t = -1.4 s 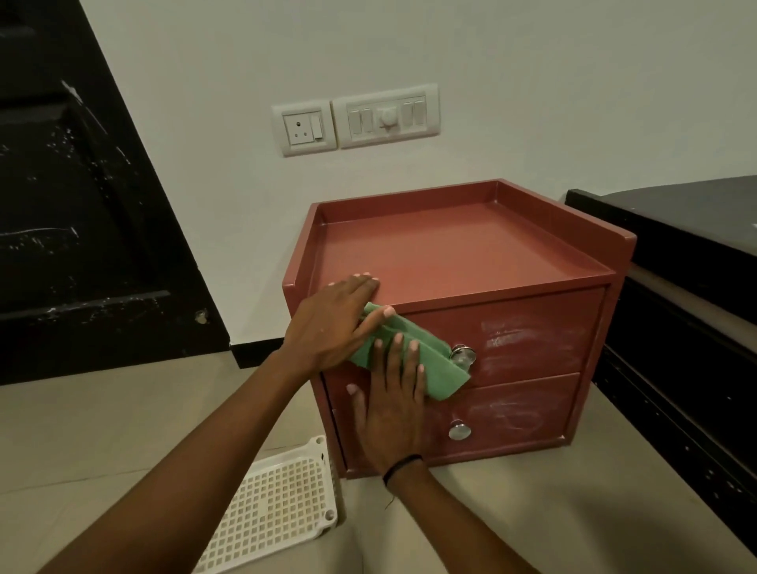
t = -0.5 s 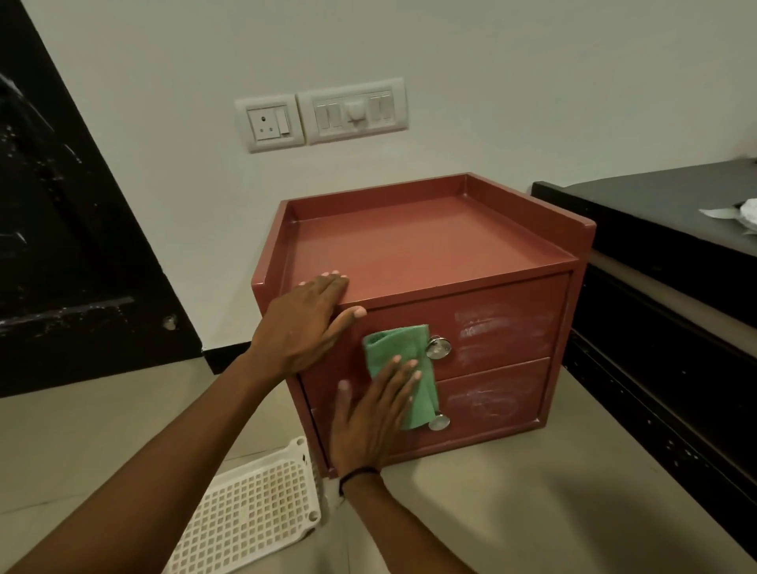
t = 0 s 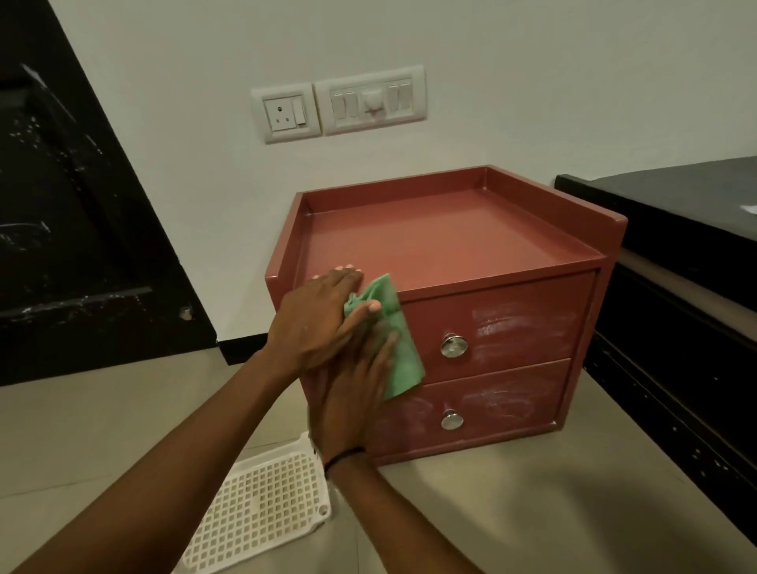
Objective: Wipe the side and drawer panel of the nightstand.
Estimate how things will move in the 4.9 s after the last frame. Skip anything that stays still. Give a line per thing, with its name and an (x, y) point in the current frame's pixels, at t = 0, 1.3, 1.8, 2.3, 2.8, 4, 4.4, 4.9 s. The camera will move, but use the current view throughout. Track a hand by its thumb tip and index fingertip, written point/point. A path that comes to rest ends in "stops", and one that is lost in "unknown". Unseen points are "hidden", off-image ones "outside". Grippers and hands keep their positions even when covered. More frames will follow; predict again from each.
green cleaning rag: (388, 335) (450, 349) (459, 330) (446, 348) (454, 332) (484, 333) (485, 341) (555, 311)
left hand: (377, 296)/(358, 272) (422, 294)/(413, 271) (414, 294)/(407, 273) (406, 296)/(403, 274) (402, 293)/(399, 272) (448, 290)/(434, 273) (473, 297)/(455, 269) (473, 302)/(457, 268)
right hand: (323, 358)/(363, 327) (457, 370)/(464, 346) (444, 371)/(466, 340) (429, 382)/(440, 349) (408, 343)/(456, 335) (440, 351)/(479, 334) (441, 373)/(471, 345) (512, 309)/(546, 307)

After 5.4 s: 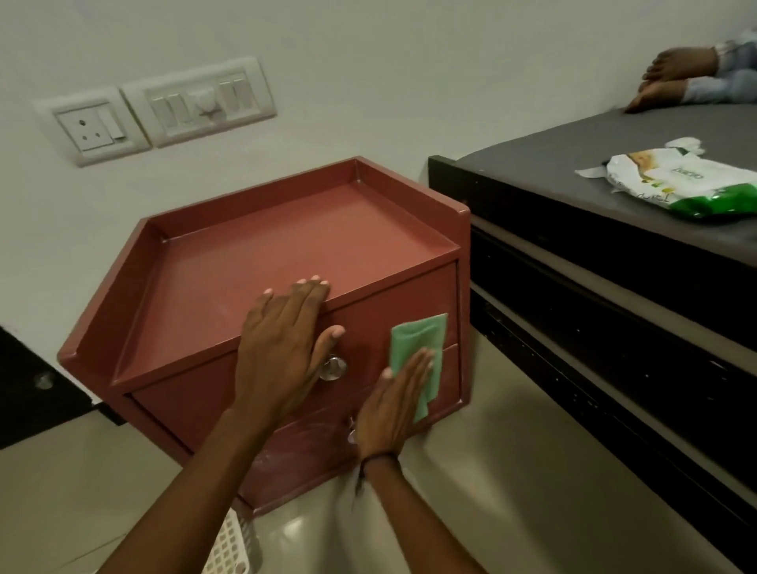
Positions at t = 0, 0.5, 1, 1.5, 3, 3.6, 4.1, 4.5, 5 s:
green cleaning rag: (418, 361) (449, 327) (421, 323) (421, 371) (435, 388) (377, 405) (302, 450) (242, 490) (272, 504)
left hand: (336, 318)/(322, 287) (333, 318)/(321, 285) (341, 315)/(323, 283) (336, 327)/(324, 286) (319, 377)/(339, 332) (311, 377)/(339, 335) (303, 374)/(335, 337) (224, 429)/(260, 377) (220, 428)/(260, 381)
right hand: (391, 366)/(423, 349) (423, 328)/(453, 311) (397, 327)/(429, 303) (398, 380)/(411, 375) (417, 387)/(440, 387) (349, 414)/(379, 392) (268, 484)/(291, 439) (225, 515)/(230, 491) (247, 530)/(240, 502)

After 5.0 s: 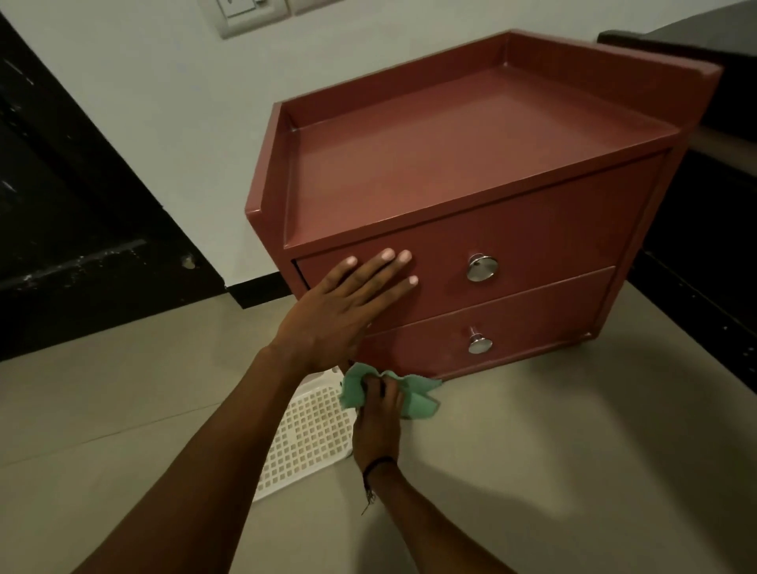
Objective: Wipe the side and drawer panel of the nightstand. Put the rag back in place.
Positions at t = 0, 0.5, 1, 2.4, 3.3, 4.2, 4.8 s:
green cleaning rag: (388, 392) (377, 383) (478, 358) (476, 352) (420, 367) (346, 427) (278, 431)
left hand: (358, 313)/(407, 270) (355, 311)/(405, 270) (364, 310)/(406, 270) (367, 312)/(404, 270) (377, 315)/(404, 271) (314, 396)/(326, 361) (221, 424)/(223, 418)
right hand: (365, 408)/(360, 384) (369, 394)/(388, 379) (451, 355)/(499, 341) (468, 325)/(489, 340) (381, 357)/(425, 342) (334, 378)/(325, 364) (314, 408)/(298, 403)

